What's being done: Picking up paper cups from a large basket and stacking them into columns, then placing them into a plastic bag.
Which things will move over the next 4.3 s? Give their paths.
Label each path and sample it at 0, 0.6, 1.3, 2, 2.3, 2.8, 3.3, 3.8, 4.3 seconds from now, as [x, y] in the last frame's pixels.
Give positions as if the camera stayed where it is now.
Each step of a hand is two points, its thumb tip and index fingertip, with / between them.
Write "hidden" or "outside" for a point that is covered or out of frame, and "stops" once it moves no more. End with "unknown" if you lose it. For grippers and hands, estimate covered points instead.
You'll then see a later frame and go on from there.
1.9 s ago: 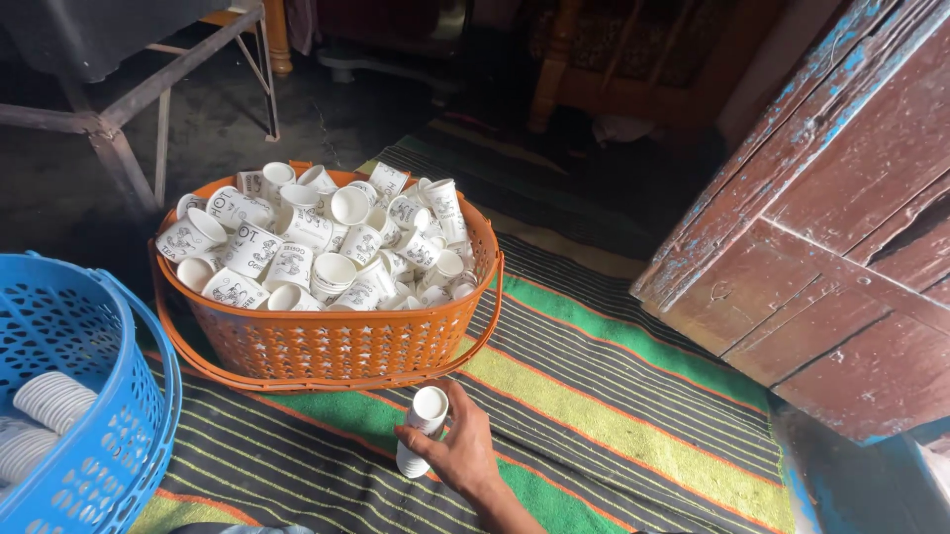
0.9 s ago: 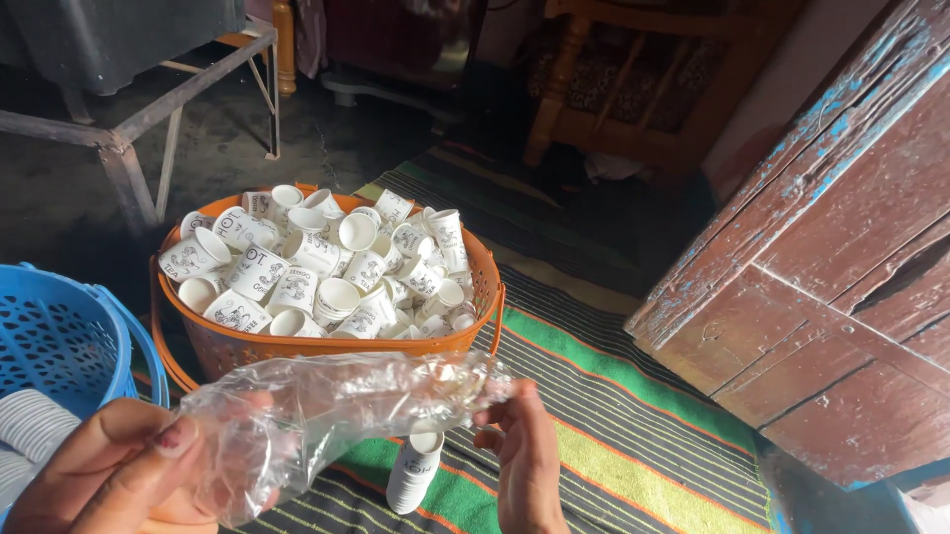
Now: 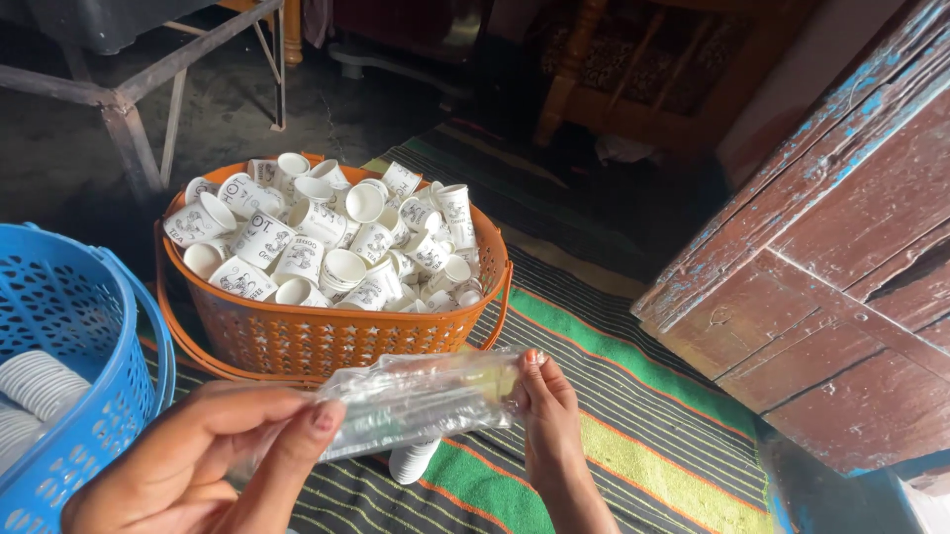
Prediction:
clear plastic sleeve bag: [401, 403] [667, 425] [600, 442] [572, 433] [562, 440] [500, 424] [464, 423] [446, 435] [426, 435]
left hand: [316, 419]/[297, 394] [434, 418]/[443, 432] [419, 413]/[425, 425] [414, 409]/[412, 422] [410, 410]/[406, 425] [402, 426]/[402, 440] [398, 443]/[392, 454] [433, 467]/[417, 430] [411, 493]/[404, 450]
right hand: [534, 355]/[521, 368] [482, 399]/[465, 412] [460, 399]/[454, 412] [457, 401]/[449, 405] [452, 404]/[442, 410] [441, 423]/[442, 425] [441, 450]/[436, 450] [441, 476]/[443, 447] [393, 479]/[400, 436]

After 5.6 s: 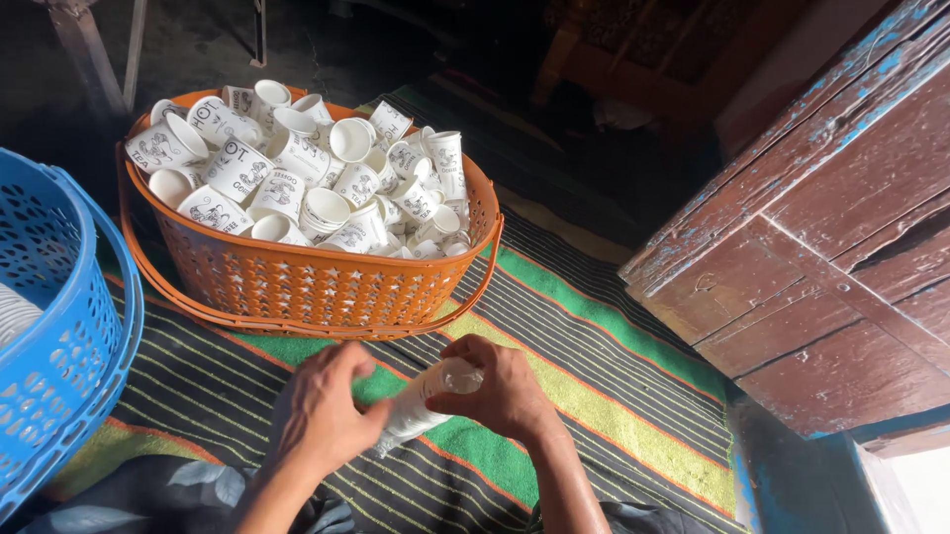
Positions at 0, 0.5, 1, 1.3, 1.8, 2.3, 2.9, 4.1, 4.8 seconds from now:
tall stack of white paper cups: [423, 403] [406, 414] [388, 414] [391, 414] [388, 408] [385, 398] [394, 403] [485, 325] [504, 323]
clear plastic sleeve bag: [420, 405] [407, 407] [392, 403] [393, 400] [389, 394] [387, 386] [394, 404] [485, 325] [504, 321]
left hand: [392, 398]/[364, 376] [404, 384]/[400, 366] [394, 363]/[390, 353] [400, 362]/[381, 316] [395, 378]/[388, 363] [377, 363]/[366, 341] [385, 416]/[395, 371] [386, 362]/[395, 379] [404, 370]/[404, 381]
right hand: [431, 408]/[450, 353] [421, 404]/[425, 357] [410, 386]/[435, 331] [415, 365]/[427, 358] [413, 367]/[428, 347] [421, 357]/[432, 339] [428, 417]/[399, 392] [477, 325]/[519, 295] [491, 316]/[531, 298]

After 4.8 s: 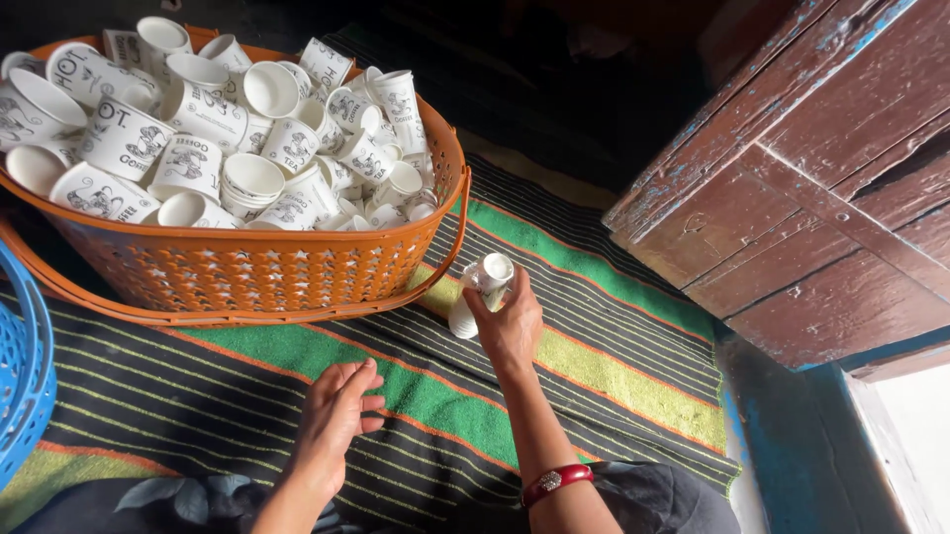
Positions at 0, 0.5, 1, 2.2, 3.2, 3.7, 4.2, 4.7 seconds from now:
white printed paper cup: [272, 89] [272, 89] [263, 88] [339, 391] [359, 373] [355, 364] stops
white printed paper cup: hidden hidden hidden hidden [181, 81] [259, 252] [349, 344] [357, 349]
left hand: [370, 363]/[372, 372] [281, 243]/[261, 245] [311, 160]/[300, 147] [335, 396]/[331, 392] [219, 125]/[228, 104] [288, 265]/[230, 228] [363, 364]/[333, 295] [350, 268]/[329, 254]
right hand: [463, 292]/[507, 267] [469, 289]/[522, 267] [466, 294]/[517, 269] [343, 435]/[392, 339] [338, 392]/[371, 329] [334, 385]/[370, 319] [329, 384]/[364, 325] [331, 375]/[359, 319]

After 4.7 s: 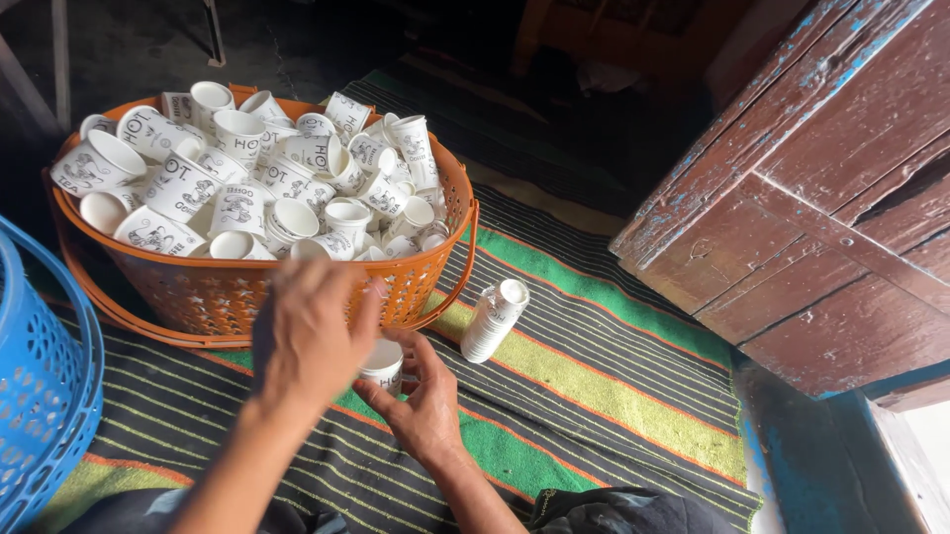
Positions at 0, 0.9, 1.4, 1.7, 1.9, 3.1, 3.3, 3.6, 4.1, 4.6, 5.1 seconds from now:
white printed paper cup: [382, 374] [374, 377] [374, 384] [374, 383] [369, 376] [364, 380] [368, 377] [375, 382] [373, 391] [364, 390] [361, 388]
white printed paper cup: hidden [340, 169] [366, 354] [371, 365] [368, 362] [363, 367] [367, 364] hidden hidden hidden hidden
white printed paper cup: hidden hidden hidden hidden hidden [354, 168] [342, 250] [352, 339] [360, 363] [361, 374] [359, 372]
left hand: [376, 286]/[358, 274] [325, 194]/[325, 191] [377, 358]/[363, 327] [390, 373]/[373, 323] [381, 265]/[363, 262] [370, 200]/[361, 193] [369, 269]/[356, 265] [372, 352]/[364, 343] [377, 379]/[373, 370] [364, 281]/[352, 276] [391, 249]/[368, 230]
right hand: [358, 385]/[384, 335] [350, 389]/[380, 339] [350, 387]/[378, 339] [353, 388]/[382, 328] [346, 395]/[375, 335] [341, 398]/[374, 336] [343, 396]/[377, 333] [346, 395]/[377, 337] [354, 390]/[375, 337] [338, 405]/[364, 344] [338, 405]/[362, 347]

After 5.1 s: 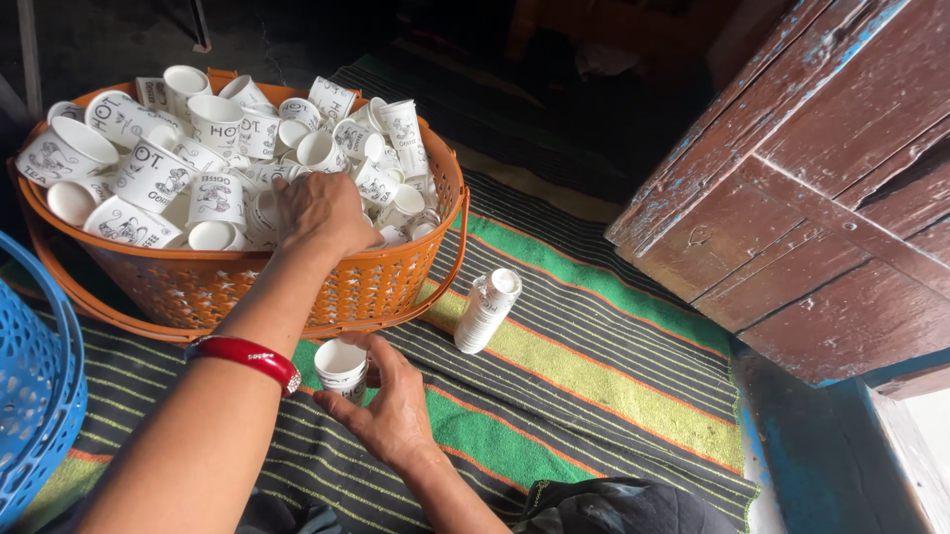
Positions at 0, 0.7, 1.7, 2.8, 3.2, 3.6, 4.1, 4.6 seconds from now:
white printed paper cup: [315, 240] [323, 236] [343, 359] [338, 361] [340, 362] hidden hidden hidden
white printed paper cup: hidden hidden hidden hidden [325, 198] [343, 338] [354, 356] [340, 356]
left hand: [375, 237]/[351, 218] [327, 248]/[322, 250] [357, 371]/[348, 369] [295, 197]/[302, 210] [311, 233]/[327, 207] [345, 366]/[354, 334] [355, 314]/[347, 321] [322, 219]/[310, 206]
right hand: [320, 399]/[345, 339] [319, 397]/[349, 331] [337, 388]/[349, 331] [316, 403]/[347, 333] [318, 402]/[349, 333] [326, 397]/[355, 331] [321, 398]/[355, 325] [316, 402]/[351, 325]

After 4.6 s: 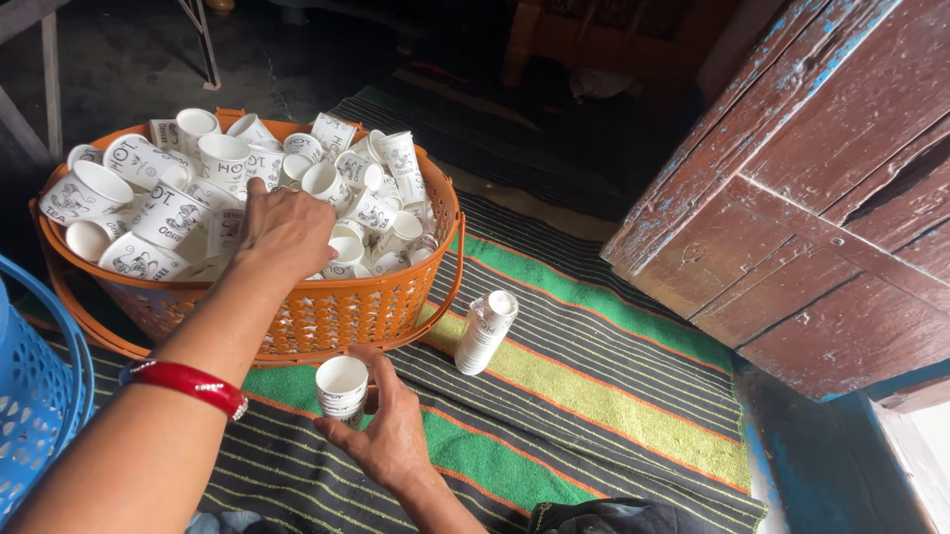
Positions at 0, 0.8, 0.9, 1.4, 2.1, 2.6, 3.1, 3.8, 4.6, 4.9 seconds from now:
white printed paper cup: hidden hidden hidden [323, 264] [342, 367] [349, 368] [345, 371] [344, 374] hidden hidden
white printed paper cup: hidden hidden hidden hidden [343, 255] [343, 255] [340, 252] [319, 296] [358, 371] [345, 373]
left hand: [325, 248]/[313, 236] [318, 232]/[321, 242] [319, 227]/[322, 238] [330, 291]/[353, 250] [360, 389]/[379, 348] [317, 252]/[344, 242] [328, 257]/[332, 257] [340, 301]/[313, 270] [374, 369]/[359, 343] [287, 245]/[294, 246]
right hand: [317, 428]/[352, 350] [316, 428]/[352, 350] [317, 427]/[353, 350] [317, 427]/[349, 351] [320, 411]/[355, 352] [316, 417]/[368, 331] [312, 422]/[353, 342] stops

